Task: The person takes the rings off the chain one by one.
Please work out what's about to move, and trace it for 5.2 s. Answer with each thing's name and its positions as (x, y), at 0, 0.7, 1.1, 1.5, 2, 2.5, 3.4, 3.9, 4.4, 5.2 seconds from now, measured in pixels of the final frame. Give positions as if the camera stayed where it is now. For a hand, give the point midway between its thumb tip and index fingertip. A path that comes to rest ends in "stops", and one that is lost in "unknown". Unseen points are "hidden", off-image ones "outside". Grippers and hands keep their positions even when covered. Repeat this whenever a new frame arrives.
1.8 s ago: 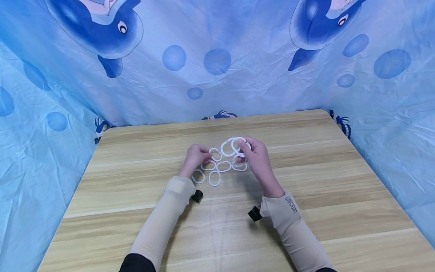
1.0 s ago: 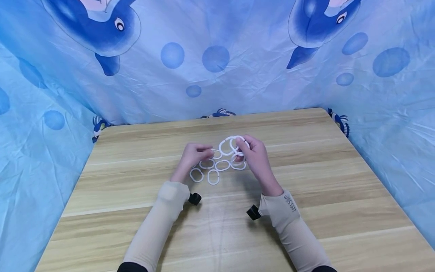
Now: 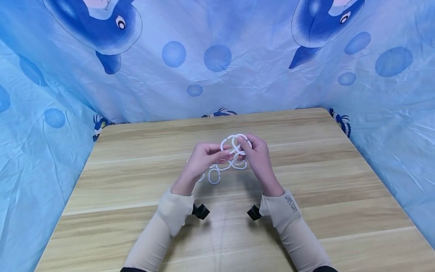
white plastic C-ring: (230, 145) (219, 136) (210, 137) (209, 138) (212, 139) (216, 144) (220, 146) (218, 147) stops
white plastic C-ring: (241, 144) (234, 144) (227, 143) (228, 143) (230, 143) (232, 146) (230, 148) (229, 149) (230, 148) (234, 143)
left hand: (226, 151) (211, 139) (203, 135) (201, 135) (203, 138) (207, 141) (211, 143) stops

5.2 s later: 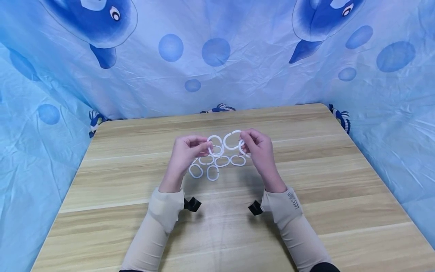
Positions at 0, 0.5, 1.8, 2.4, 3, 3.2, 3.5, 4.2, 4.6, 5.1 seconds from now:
white plastic C-ring: (215, 146) (223, 156) (234, 176) (230, 176) stops
white plastic C-ring: (233, 140) (233, 140) (233, 141) (233, 141) (232, 141) (232, 141) (233, 140) (233, 141) (230, 142) (226, 146)
white plastic C-ring: (245, 148) (245, 148) (244, 149) (244, 149) (244, 149) (244, 149) (244, 149) (244, 149) (242, 151) (238, 155)
left hand: (207, 143) (216, 153) (228, 174) (225, 174) (223, 173) (222, 172) (221, 171) (216, 160) (215, 148) (219, 151)
right hand: (237, 136) (237, 136) (236, 137) (237, 136) (236, 136) (237, 136) (237, 136) (237, 137) (233, 139) (228, 143)

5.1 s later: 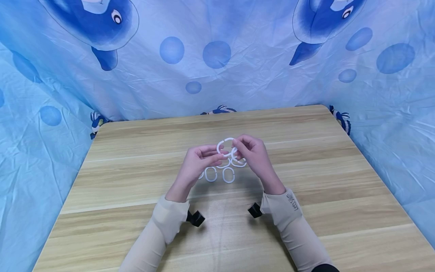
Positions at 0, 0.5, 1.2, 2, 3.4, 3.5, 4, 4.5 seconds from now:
white plastic C-ring: (227, 147) (223, 147) (216, 144) (219, 151) (217, 151) (216, 150) (213, 147) (208, 145)
white plastic C-ring: (239, 156) (236, 157) (229, 152) (232, 149) (233, 149) (233, 149) (232, 148) (232, 152)
left hand: (219, 152) (215, 151) (206, 145) (210, 149) (210, 150) (208, 148) (203, 145) (198, 143)

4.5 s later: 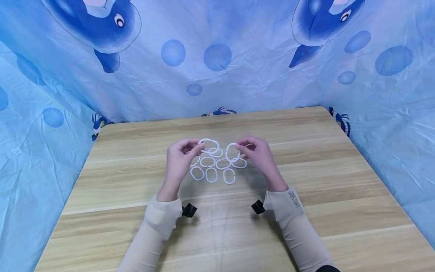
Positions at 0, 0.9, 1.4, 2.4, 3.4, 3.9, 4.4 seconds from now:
white plastic C-ring: (209, 146) (208, 146) (208, 146) (210, 147) (211, 148) (215, 150) (219, 150)
white plastic C-ring: (232, 153) (239, 165) (241, 170) (241, 179) stops
left hand: (199, 144) (197, 144) (198, 144) (199, 144) (201, 145) (205, 147) (209, 150)
right hand: (232, 146) (238, 160) (238, 165) (241, 174) (233, 164) (224, 158) (223, 156)

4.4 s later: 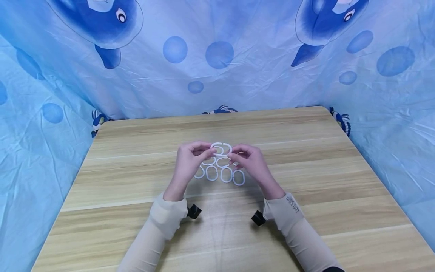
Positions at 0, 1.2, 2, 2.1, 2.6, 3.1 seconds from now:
white plastic C-ring: (221, 149) (234, 148) stops
left hand: (210, 148) (198, 142) stops
right hand: (225, 155) (236, 149) stops

